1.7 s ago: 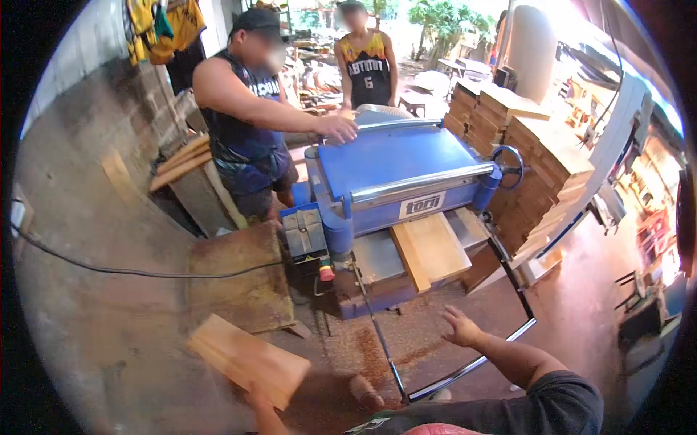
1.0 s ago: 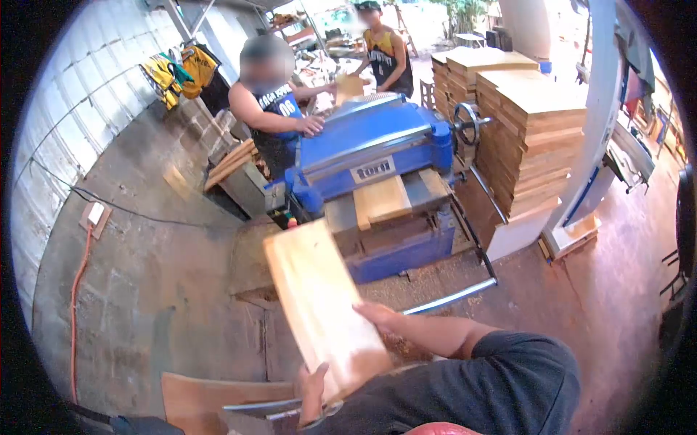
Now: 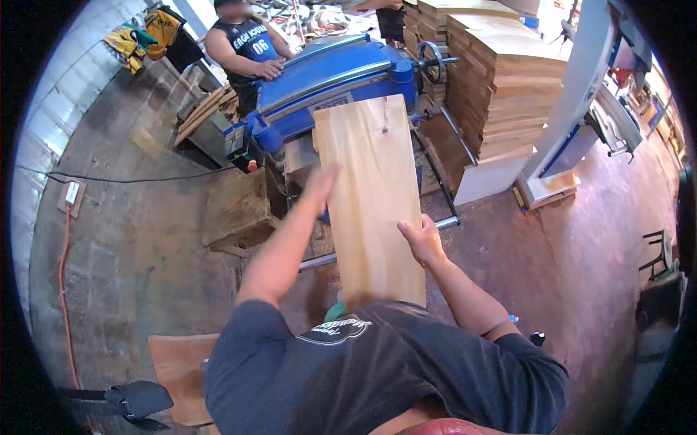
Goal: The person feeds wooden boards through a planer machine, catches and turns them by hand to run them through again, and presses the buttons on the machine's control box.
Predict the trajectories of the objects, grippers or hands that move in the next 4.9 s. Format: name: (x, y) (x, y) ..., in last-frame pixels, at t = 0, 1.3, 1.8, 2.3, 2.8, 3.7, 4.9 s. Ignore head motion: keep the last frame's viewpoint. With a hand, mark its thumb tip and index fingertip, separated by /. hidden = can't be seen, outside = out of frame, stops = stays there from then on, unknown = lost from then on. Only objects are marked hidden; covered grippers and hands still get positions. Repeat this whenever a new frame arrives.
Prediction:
wide light wooden board: (370, 198) (300, 222) (327, 226) (319, 214) (368, 191) (352, 155) (344, 132)
left hand: (338, 163)/(341, 168) (322, 183)/(333, 177) (328, 170)/(332, 170) (312, 192)/(329, 184) (345, 183)/(347, 197) (344, 176)/(352, 188) (247, 167)/(233, 140)
right hand: (400, 227)/(406, 222) (403, 264)/(408, 227) (425, 272)/(436, 233) (428, 303)/(423, 258) (411, 251)/(414, 247) (385, 168)/(403, 183) (386, 224)/(394, 217)

